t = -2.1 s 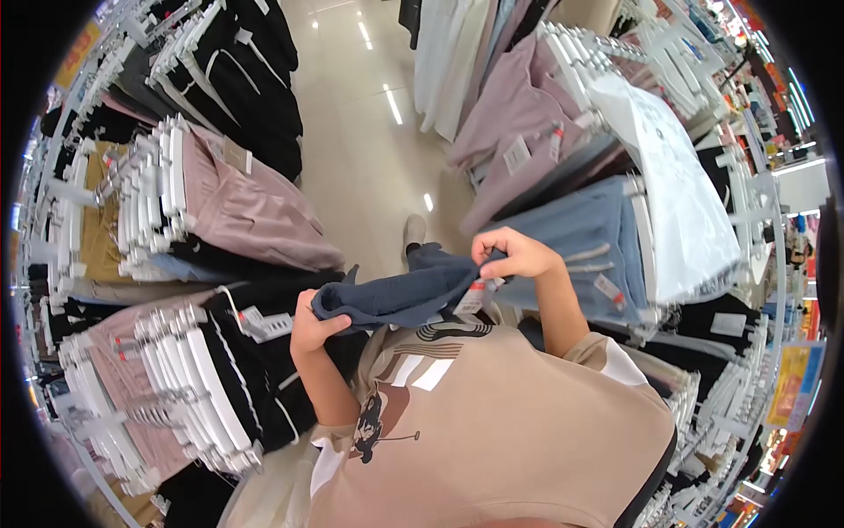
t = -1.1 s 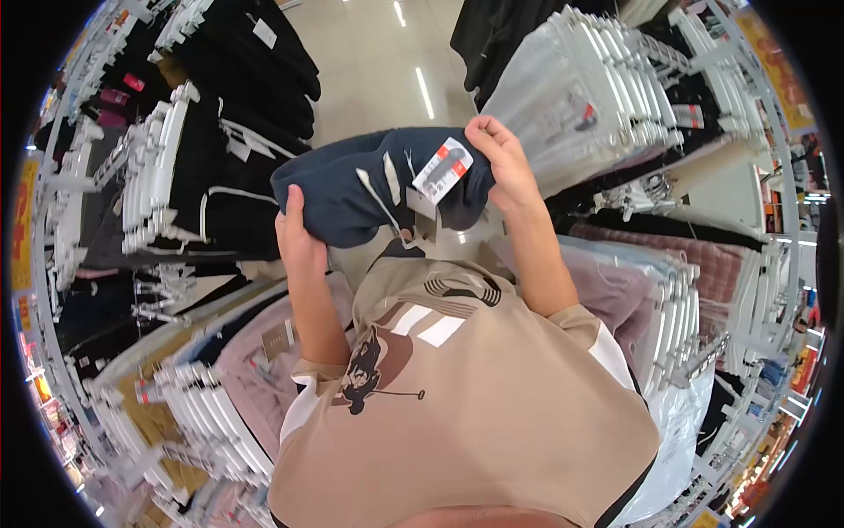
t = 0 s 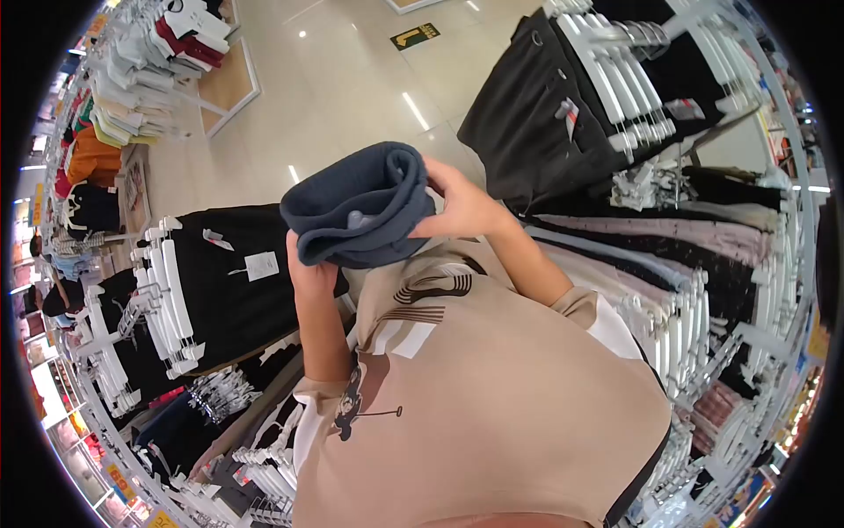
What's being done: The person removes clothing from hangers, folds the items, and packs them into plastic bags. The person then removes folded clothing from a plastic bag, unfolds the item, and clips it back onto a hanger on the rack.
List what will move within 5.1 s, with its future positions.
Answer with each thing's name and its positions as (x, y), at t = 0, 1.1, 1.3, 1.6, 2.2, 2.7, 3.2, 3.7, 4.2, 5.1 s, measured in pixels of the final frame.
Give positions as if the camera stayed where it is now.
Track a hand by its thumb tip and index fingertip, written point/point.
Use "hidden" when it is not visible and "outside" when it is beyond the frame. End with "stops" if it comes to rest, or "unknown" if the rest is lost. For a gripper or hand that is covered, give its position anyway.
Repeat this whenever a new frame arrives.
dark blue sweatpants: (359, 205) (352, 2) outside outside outside (293, 27) (287, 113) (335, 201) (432, 339) (531, 500)
left hand: (316, 242)/(307, 199) outside outside outside outside (306, 19)/(304, 36) (296, 90)/(298, 107) (344, 186)/(340, 208) (493, 351)/(482, 367) (562, 507)/(557, 500)
right hand: (409, 234)/(387, 163) outside outside outside outside (331, 3)/(345, 3) (223, 135)/(234, 136) (358, 211)/(377, 201) (420, 335)/(432, 330) (504, 515)/(512, 499)

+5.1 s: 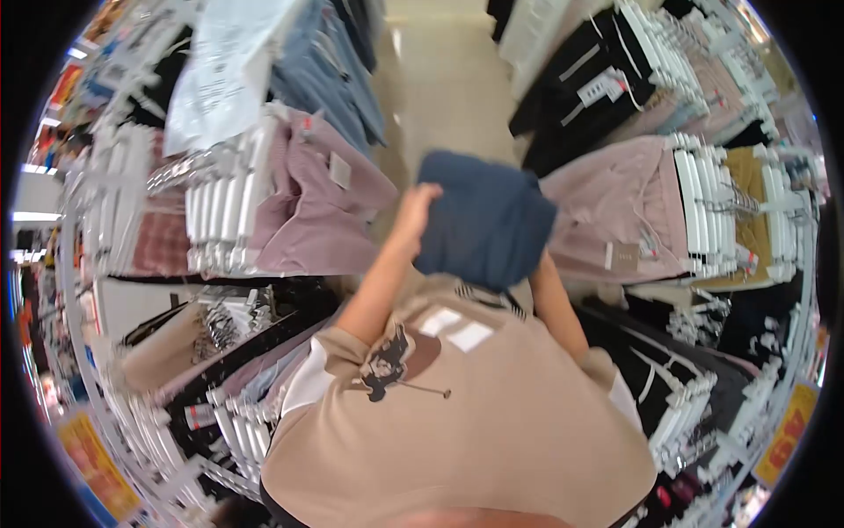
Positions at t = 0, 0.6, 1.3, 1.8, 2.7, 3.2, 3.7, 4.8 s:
dark blue sweatpants: (481, 218) (458, 55) outside outside outside outside outside outside
white and clear plastic zip bag: (231, 66) (231, 66) (231, 66) (231, 66) (231, 66) (231, 66) (231, 66) (248, 64)
left hand: (434, 188)/(438, 191) (441, 46)/(431, 41) outside outside outside outside/(418, 1) (372, 13)/(372, 11) outside
right hand: (533, 202)/(508, 202) (485, 55)/(482, 58) outside outside outside outside outside outside

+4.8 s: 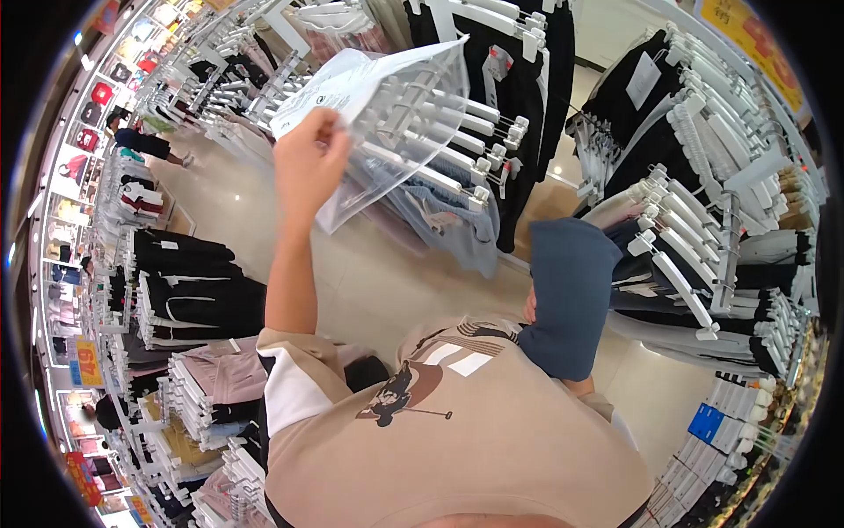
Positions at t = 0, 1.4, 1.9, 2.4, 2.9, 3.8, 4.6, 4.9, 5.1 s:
dark blue sweatpants: (570, 297) (441, 336) (413, 331) (384, 326) (354, 320) (367, 314) (406, 314) (426, 314) (438, 314)
white and clear plastic zip bag: (369, 119) (406, 301) (385, 286) (392, 279) (404, 317) (388, 317) (419, 301) (431, 306) (445, 305)
left hand: (341, 135)/(339, 125) (378, 303)/(378, 318) (420, 318)/(415, 324) (385, 321)/(381, 330) (328, 296)/(326, 308) (352, 348)/(335, 312) (402, 324)/(392, 317) (362, 313)/(353, 310) (342, 317)/(336, 315)
right hand: (576, 277)/(555, 265) (442, 330)/(445, 313) (421, 272)/(418, 268) (377, 262)/(377, 262) (436, 280)/(403, 271) (398, 299)/(396, 296) (414, 322)/(414, 319) (453, 292)/(453, 291) (492, 285)/(491, 282)

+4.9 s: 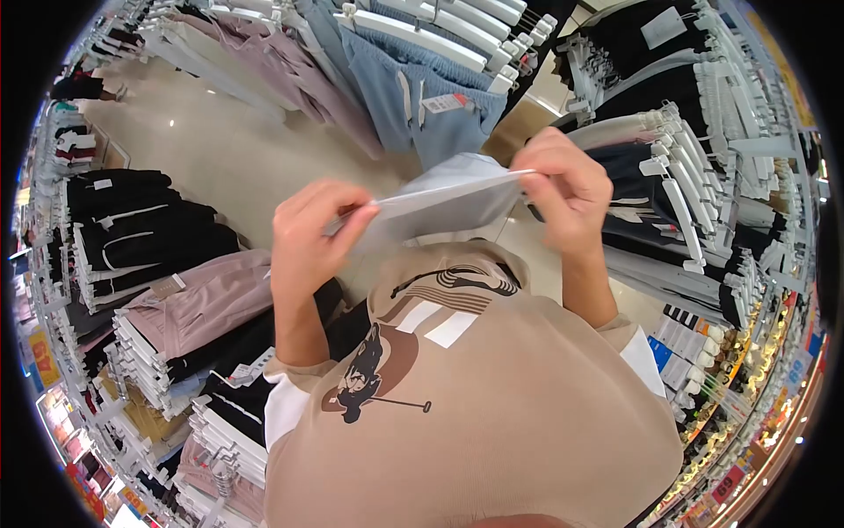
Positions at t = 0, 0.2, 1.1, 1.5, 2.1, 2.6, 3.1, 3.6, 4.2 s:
dark blue sweatpants: (476, 205) (494, 205) (490, 249) hidden hidden hidden hidden hidden hidden
white and clear plastic zip bag: (446, 201) (467, 199) (489, 236) (435, 224) (409, 242) (436, 290) (424, 291) (434, 276) (403, 225)
left hand: (372, 207)/(362, 202) (335, 217)/(327, 213) (364, 233)/(359, 205) (397, 257)/(402, 245) (307, 296)/(306, 282) (361, 380)/(373, 366) (357, 362)/(358, 347) (341, 356)/(339, 337) (356, 273)/(340, 229)
right hand: (521, 177)/(523, 175) (574, 172)/(575, 169) (661, 234)/(646, 226) (490, 245)/(490, 213) (526, 242)/(526, 227) (399, 261)/(372, 252) (415, 286)/(392, 280) (553, 294)/(492, 286) (476, 248)/(474, 243)

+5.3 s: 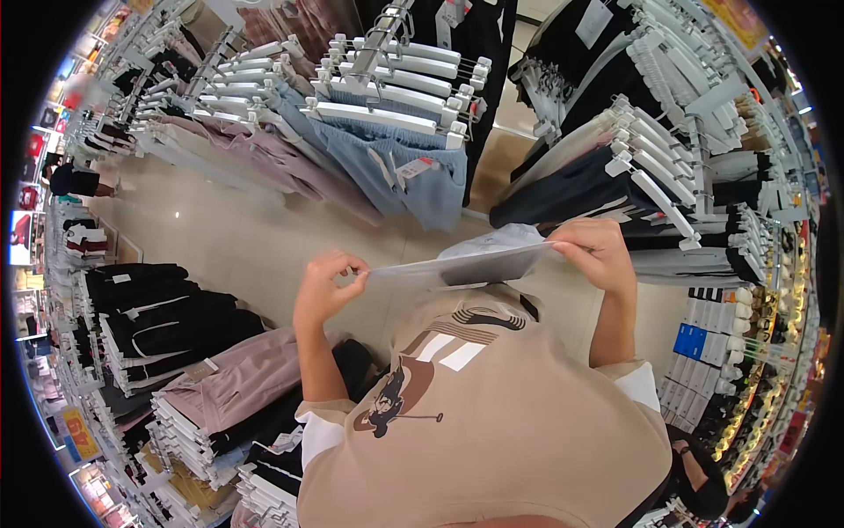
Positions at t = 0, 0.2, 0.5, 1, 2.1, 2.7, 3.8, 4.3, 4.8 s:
dark blue sweatpants: (488, 264) (499, 262) (507, 258) hidden (436, 79) (446, 58) (438, 75) stops
white and clear plastic zip bag: (475, 257) (478, 251) (509, 247) (551, 238) (362, 53) (385, 41) (384, 61) stops
left hand: (363, 276)/(360, 271) (367, 275)/(365, 269) (461, 260)/(448, 258) (573, 240)/(544, 260) (168, 55)/(202, 32) outside (256, 153)/(267, 139) (315, 310)/(312, 310) (244, 230)/(239, 229)
right hand: (557, 246)/(555, 242) (562, 245)/(560, 242) (581, 231)/(579, 230) (557, 235)/(554, 228) (543, 72)/(527, 38) (509, 43)/(468, 39) (496, 192)/(487, 185) (337, 297)/(338, 294) (250, 229)/(253, 230)

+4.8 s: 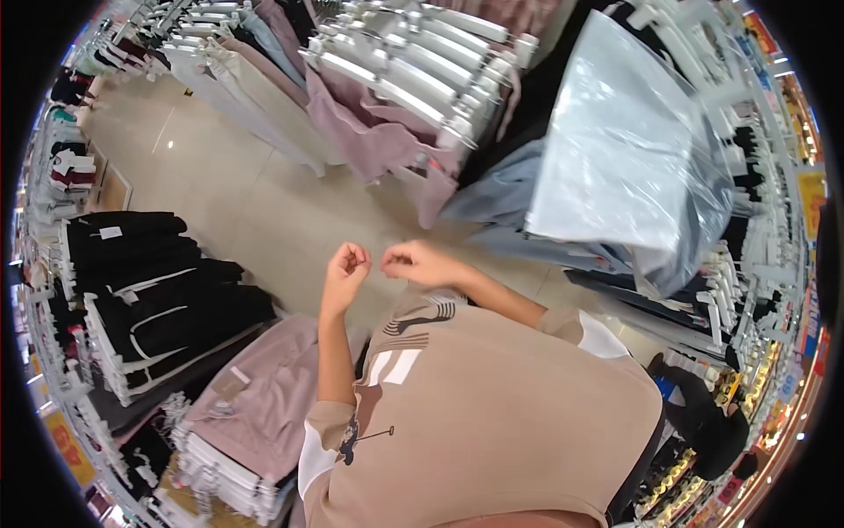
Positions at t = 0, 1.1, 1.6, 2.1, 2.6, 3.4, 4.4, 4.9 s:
left hand: (372, 262)/(366, 259) (120, 146)/(119, 142) (106, 131)/(106, 128) (120, 62)/(120, 59) (159, 6)/(160, 3) outside outside outside
right hand: (391, 268)/(389, 266) (137, 138)/(140, 141) (115, 89)/(117, 92) (135, 53)/(137, 55) outside outside outside unknown

